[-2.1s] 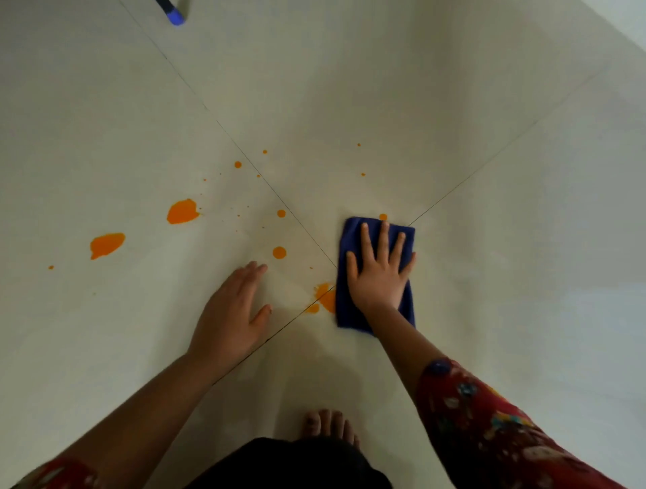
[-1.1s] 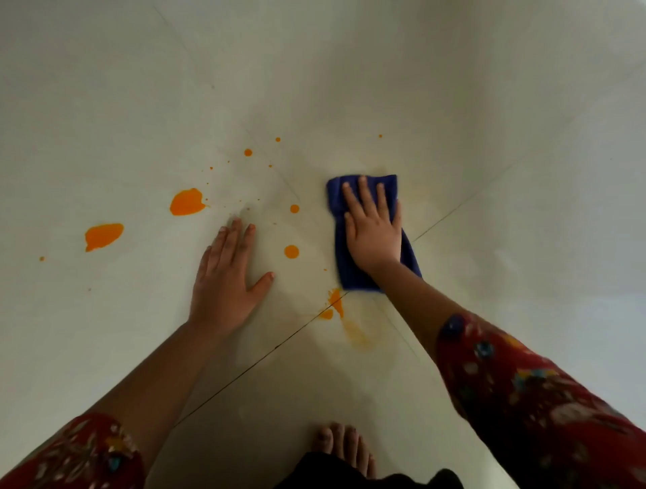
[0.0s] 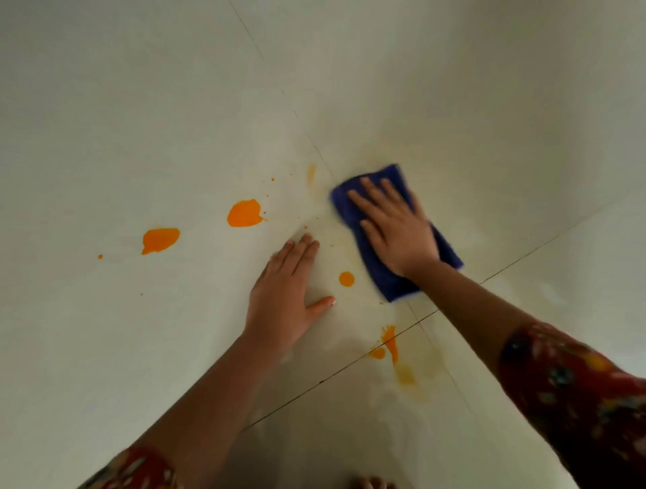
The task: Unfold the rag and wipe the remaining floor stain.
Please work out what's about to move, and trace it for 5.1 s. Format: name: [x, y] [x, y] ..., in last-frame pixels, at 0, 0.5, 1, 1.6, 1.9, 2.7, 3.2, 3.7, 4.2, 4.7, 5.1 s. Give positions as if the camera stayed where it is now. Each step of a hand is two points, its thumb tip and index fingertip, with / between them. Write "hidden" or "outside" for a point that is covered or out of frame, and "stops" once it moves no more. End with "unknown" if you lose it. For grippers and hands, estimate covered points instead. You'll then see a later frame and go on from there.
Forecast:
blue cloth rag: [392, 232] [340, 221] [379, 198] [394, 288] [485, 321] [419, 307] [384, 325] [435, 314] [508, 365] [536, 358] [452, 298]
left hand: [334, 295]/[312, 238] [324, 313]/[279, 251] [323, 328]/[280, 261] [323, 328]/[281, 261] [324, 331]/[283, 263] [269, 338]/[270, 300] [260, 340]/[261, 304] [286, 338]/[286, 304] [354, 332]/[357, 301] [369, 344]/[374, 305] [347, 325]/[343, 288]
right hand: [364, 220]/[355, 191] [311, 221]/[296, 195] [355, 181]/[352, 153] [367, 293]/[342, 270] [462, 297]/[464, 263] [390, 288]/[391, 253] [352, 320]/[339, 286] [407, 297]/[402, 263] [483, 339]/[487, 304] [522, 328]/[547, 304] [432, 275]/[445, 245]

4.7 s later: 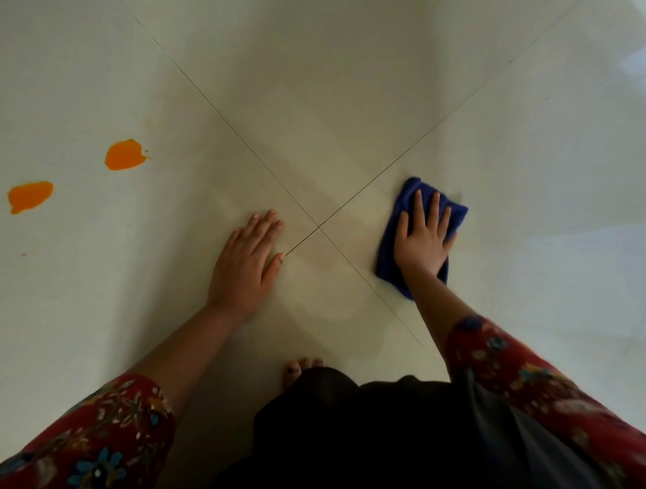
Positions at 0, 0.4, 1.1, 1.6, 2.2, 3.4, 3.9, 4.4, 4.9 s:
blue cloth rag: [419, 237] [346, 202] [295, 196] [329, 249] [266, 317] [228, 288] [184, 314] [130, 331] [40, 325]
left hand: [277, 254]/[277, 222] [252, 241]/[244, 211] [194, 255]/[179, 223] [201, 260]/[199, 232] [150, 304]/[151, 277] [76, 326]/[95, 300] [52, 357]/[55, 336] outside outside
right hand: [404, 216]/[422, 192] [324, 185]/[332, 157] [264, 187]/[259, 156] [300, 242]/[290, 211] [242, 341]/[208, 340] [191, 297]/[178, 262] [177, 327]/[160, 285] [118, 381]/[77, 357] [24, 356]/outside

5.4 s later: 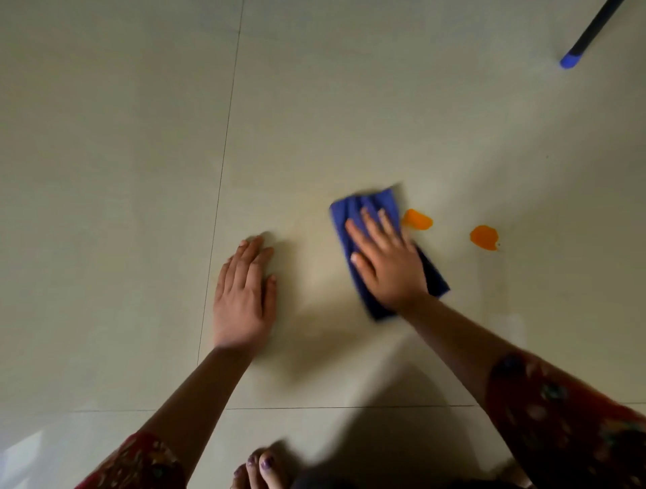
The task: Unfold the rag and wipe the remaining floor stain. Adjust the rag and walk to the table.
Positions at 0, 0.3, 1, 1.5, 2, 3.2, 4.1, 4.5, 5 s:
blue cloth rag: [384, 252] [369, 288] [417, 206] [427, 189] [424, 170] [461, 298] [409, 271] [389, 274] [377, 266]
left hand: [268, 277]/[266, 250] [286, 236]/[284, 212] [293, 220]/[287, 190] [290, 218]/[281, 186] [291, 218]/[278, 187] [362, 248]/[361, 217] [392, 264]/[393, 262] [391, 241]/[383, 262] [353, 192]/[392, 219]
right hand: [355, 252]/[353, 220] [340, 285]/[341, 248] [391, 190]/[405, 169] [403, 173]/[418, 152] [400, 152]/[410, 130] [433, 293]/[434, 263] [439, 286]/[445, 268] [420, 282]/[402, 268] [429, 228]/[415, 234]

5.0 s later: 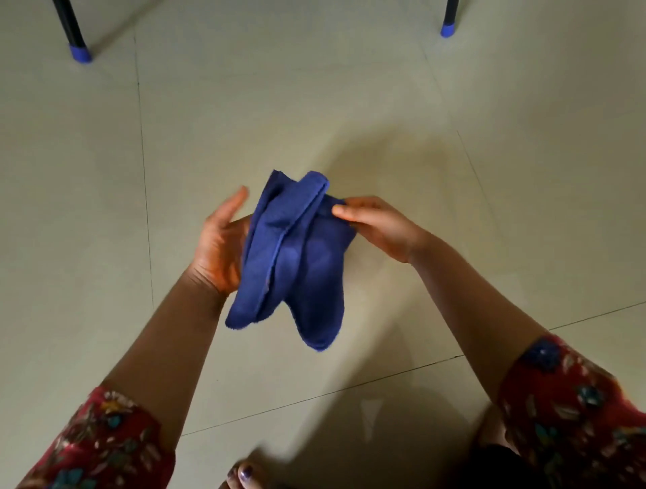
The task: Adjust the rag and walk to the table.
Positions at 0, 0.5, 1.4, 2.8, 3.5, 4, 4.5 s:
blue cloth rag: [295, 254] [301, 249] [298, 202] [312, 215] [244, 196] [416, 140] [497, 167]
left hand: [249, 193]/[300, 208] [201, 238]/[247, 228] [259, 197]/[241, 137] [170, 267]/[168, 246] [188, 212]/[174, 189] [355, 177]/[347, 154] [360, 179]/[350, 153]
right hand: [329, 207]/[317, 215] [347, 256]/[323, 243] [343, 187]/[339, 148] [268, 202]/[276, 190] [212, 191]/[200, 168] [398, 117]/[405, 97] [478, 145]/[490, 127]

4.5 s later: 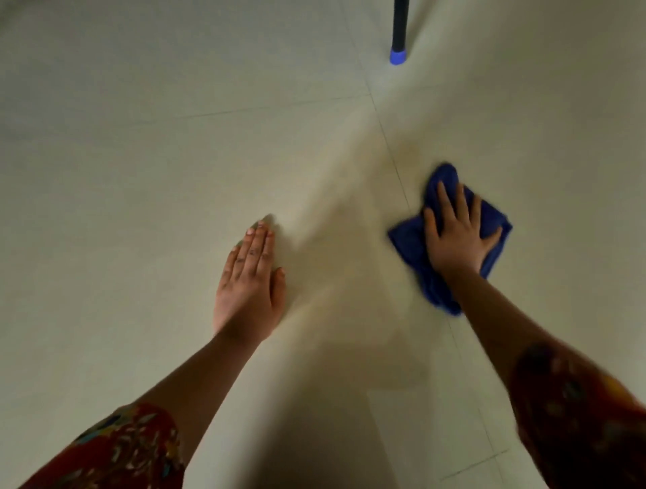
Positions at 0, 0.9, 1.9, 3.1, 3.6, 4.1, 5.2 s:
blue cloth rag: [450, 238] [417, 258] [355, 293] [471, 315] [494, 254] [345, 424] outside
left hand: [276, 268]/[266, 231] [271, 298]/[261, 261] [149, 426]/[121, 389] [364, 375]/[354, 325] [365, 346]/[358, 310] [258, 361]/[260, 340] outside/[151, 422]
right hand: [428, 212]/[443, 186] [400, 233]/[416, 205] [316, 289]/[312, 254] [449, 292]/[464, 261] [482, 229]/[499, 206] [303, 417]/[283, 389] [294, 440]/[237, 377]

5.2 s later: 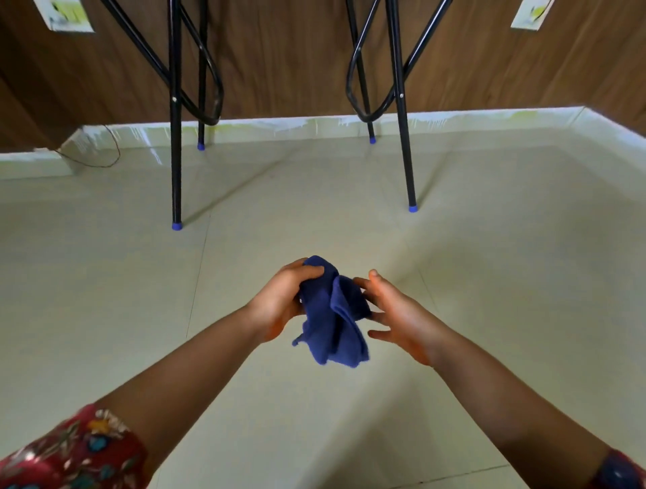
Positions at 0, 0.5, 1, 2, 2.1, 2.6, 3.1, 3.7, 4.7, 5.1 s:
blue cloth rag: [333, 311] [290, 246] hidden hidden hidden hidden hidden hidden hidden hidden
left hand: [323, 270]/[331, 274] [294, 220]/[300, 211] unknown
right hand: [368, 270]/[348, 278] [322, 231]/[317, 192] unknown

